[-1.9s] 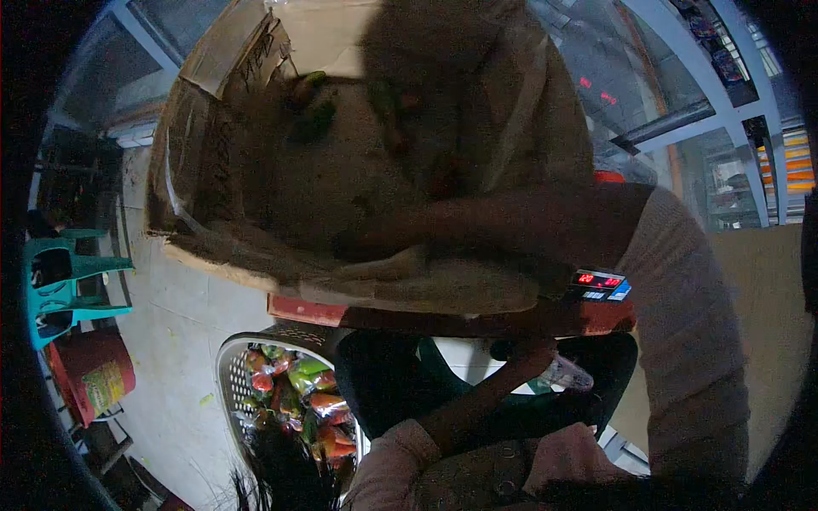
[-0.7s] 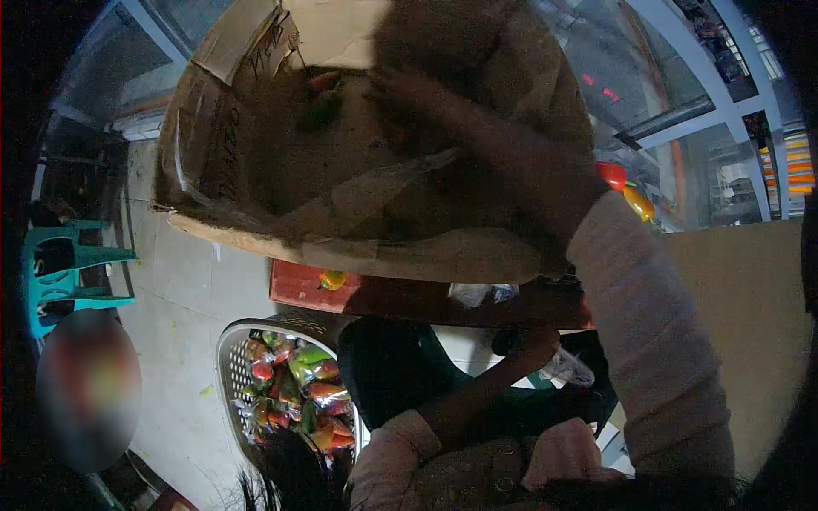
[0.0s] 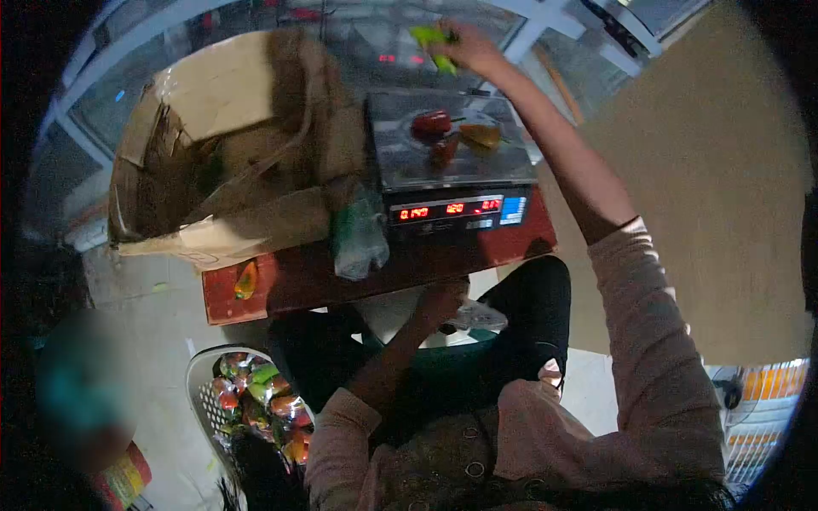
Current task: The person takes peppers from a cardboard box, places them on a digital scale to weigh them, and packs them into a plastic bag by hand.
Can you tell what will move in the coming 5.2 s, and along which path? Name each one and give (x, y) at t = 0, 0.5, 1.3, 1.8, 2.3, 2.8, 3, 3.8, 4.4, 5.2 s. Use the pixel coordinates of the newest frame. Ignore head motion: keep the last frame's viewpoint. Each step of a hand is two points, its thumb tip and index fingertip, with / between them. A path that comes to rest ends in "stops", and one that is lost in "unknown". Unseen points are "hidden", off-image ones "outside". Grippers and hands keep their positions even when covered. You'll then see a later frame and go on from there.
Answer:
clear plastic bag: (478, 317) (475, 355) (461, 347) (469, 346) stops
green pepper: (435, 47) (469, 134) (476, 143) stops
yellow pepper: (481, 134) (481, 134) (481, 134) (481, 134) (500, 131) (536, 128) (539, 129) (501, 145) (508, 145) (520, 145)
red-green pepper: (444, 151) (444, 151) (444, 151) (444, 151) (444, 151) (444, 151) (444, 151) (444, 151) (444, 151) (549, 163)
left hand: (461, 300)/(460, 297) (455, 351)/(452, 341) (442, 349)/(438, 337) (451, 346)/(446, 337) (444, 347)/(440, 335) (451, 349)/(445, 337) (455, 350)/(447, 338) (449, 346)/(445, 337) stops
right hand: (419, 52)/(432, 34) (476, 142)/(487, 128) (551, 216)/(550, 210) (535, 153)/(536, 143) (507, 128)/(509, 120) (543, 126)/(538, 127) (546, 128)/(541, 127) (504, 134)/(507, 128) (489, 132)/(487, 118) (565, 177)/(566, 167)

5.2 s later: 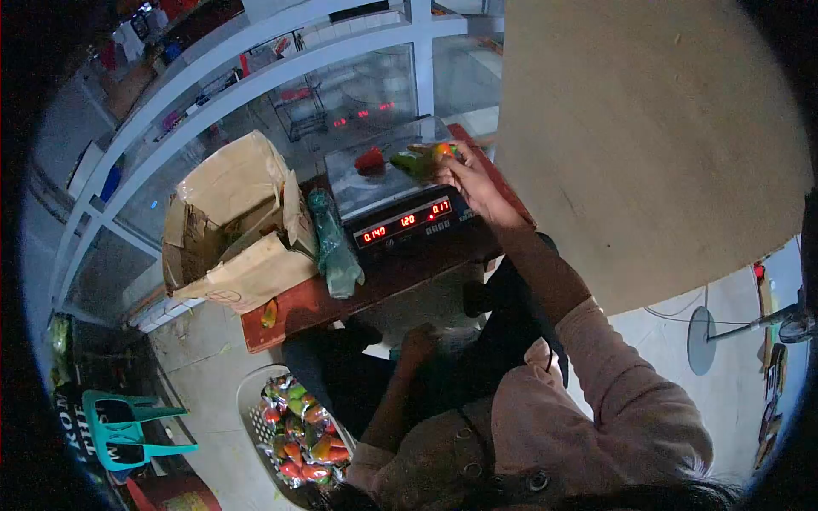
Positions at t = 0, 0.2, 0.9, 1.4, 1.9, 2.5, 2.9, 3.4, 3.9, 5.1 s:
yellow pepper: (423, 153) (423, 153) (423, 153) (423, 153) (423, 153) (423, 153) (423, 153) (429, 149) (443, 138) (422, 149)
red pepper: (369, 161) (369, 161) (369, 161) (364, 148) (444, 126) (408, 137) (385, 150) (389, 141) stops
red-green pepper: (444, 152) (450, 147) (399, 182) (392, 179) stops
right hand: (441, 157)/(443, 149) (444, 152)/(450, 145) (388, 176)/(390, 167) (362, 151)/(363, 140) (453, 124)/(450, 133) (411, 145)/(416, 134) (386, 151)/(386, 135) (431, 147)/(431, 140) (446, 137)/(444, 134) (410, 163)/(414, 148)

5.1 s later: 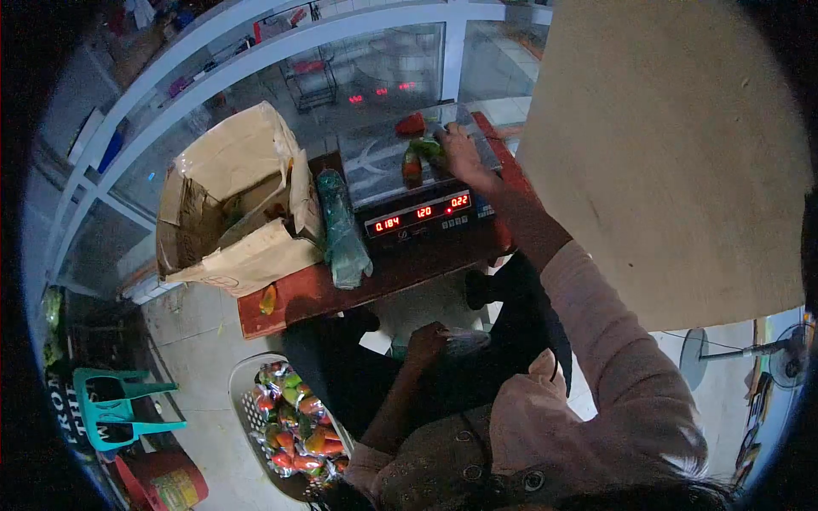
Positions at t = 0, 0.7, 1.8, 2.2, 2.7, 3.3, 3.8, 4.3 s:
clear plastic bag: (465, 340) (465, 339) (467, 337) (511, 306) (438, 340) (408, 309) (426, 310) (417, 312)
green pepper: (428, 151) (453, 113) (422, 149) (426, 156) stops
red-green pepper: (412, 167) (412, 167) (412, 167) (412, 167) (407, 158) (265, 136) (238, 183) (228, 203)
orange-red pepper: hidden hidden hidden hidden hidden (266, 210) (266, 210) (232, 159)
left hand: (444, 337)/(443, 330) (444, 336)/(442, 328) (444, 332)/(447, 327) (504, 330)/(506, 313) (438, 313)/(444, 304) (409, 274)/(417, 275) stops
right hand: (433, 152)/(439, 136) (460, 106)/(461, 119) (430, 152)/(436, 132) (324, 262)/(318, 245) (398, 176)/(395, 156) (264, 132)/(262, 132) (232, 183)/(237, 181) (226, 171)/(227, 161)

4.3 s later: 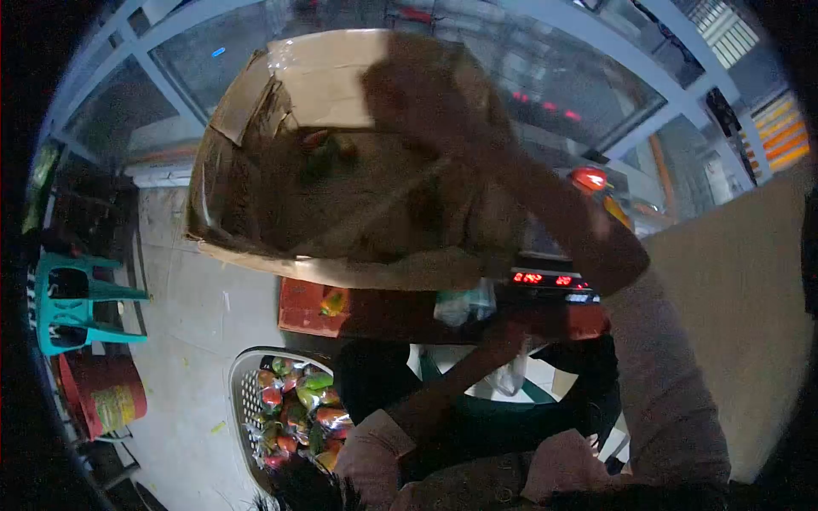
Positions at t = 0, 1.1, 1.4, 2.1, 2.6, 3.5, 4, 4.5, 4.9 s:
clear plastic bag: (507, 374) (517, 370) (516, 370) (504, 367) (505, 382) (468, 364) (480, 366) (493, 377) (493, 377)
olive-orange pepper: (316, 139) (316, 139) (334, 116) (439, 15) (560, 214) (567, 214) (567, 214) (557, 205) (658, 169)
orange-red pepper: (387, 95) (374, 72) hidden hidden hidden (588, 357) (598, 331) (609, 295) (618, 256)
left hand: (520, 336)/(519, 333) (528, 333)/(530, 325) (523, 327)/(523, 321) (519, 328)/(522, 323) (495, 364)/(498, 360) (450, 362)/(459, 353) (460, 363)/(465, 354) (481, 365)/(483, 363) (480, 361)/(485, 361)
right hand: (382, 114)/(384, 96) (371, 92)/(373, 73) (297, 141)/(301, 134) (431, 51)/(419, 33) (570, 229)/(567, 222) (599, 340)/(589, 334) (613, 228)/(623, 214) (560, 215)/(577, 203) (682, 180)/(660, 164)

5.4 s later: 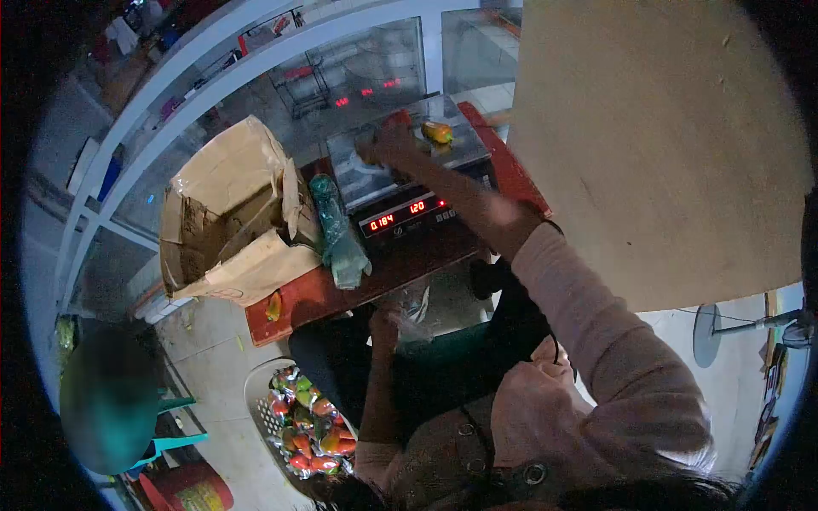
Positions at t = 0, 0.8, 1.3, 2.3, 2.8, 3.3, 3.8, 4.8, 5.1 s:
green pepper: (416, 152) (416, 152) (416, 152) (403, 144) (390, 97) (399, 154) (403, 159) (403, 159) (392, 125)
orange-red pepper: (396, 157) (399, 151) (447, 110) hidden hidden hidden (421, 64) (411, 147) (413, 145)
right hand: (363, 146)/(381, 139) (389, 159)/(391, 151) (446, 111)/(444, 104) (413, 147)/(408, 123) (394, 102)/(401, 92) (404, 159)/(413, 132) (424, 70)/(417, 61) (410, 155)/(415, 145) (400, 124)/(402, 118)

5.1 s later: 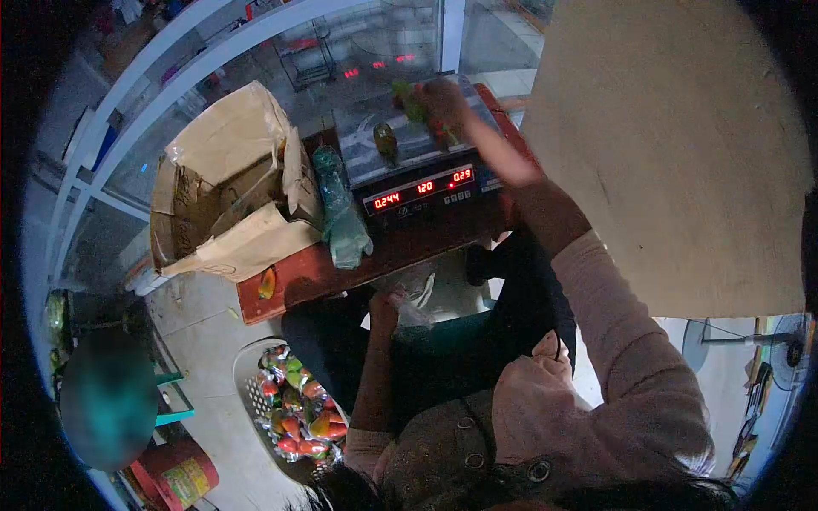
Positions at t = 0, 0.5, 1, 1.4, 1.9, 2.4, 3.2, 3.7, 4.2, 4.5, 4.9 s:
green pepper: (409, 100) (436, 45) (448, 75) (464, 101) (464, 109) (462, 106) (461, 114) stops
yellow pepper: (455, 112) (455, 112) (455, 112) (455, 112) (458, 113) (447, 111) (472, 84) (432, 75) (431, 108) stops
red pepper: (409, 98) (409, 98) (409, 98) (409, 98) (409, 98) (409, 98) (409, 98) (409, 98) (407, 96) (409, 83) (418, 50)
right hand: (416, 99)/(418, 93) (445, 32)/(428, 38) (447, 82)/(453, 72) (453, 103)/(464, 88) (456, 112)/(465, 92) (452, 117)/(452, 101) (486, 78)/(477, 79) (420, 75)/(423, 74) (413, 90)/(419, 83) (420, 88)/(422, 79) (425, 60)/(424, 58)

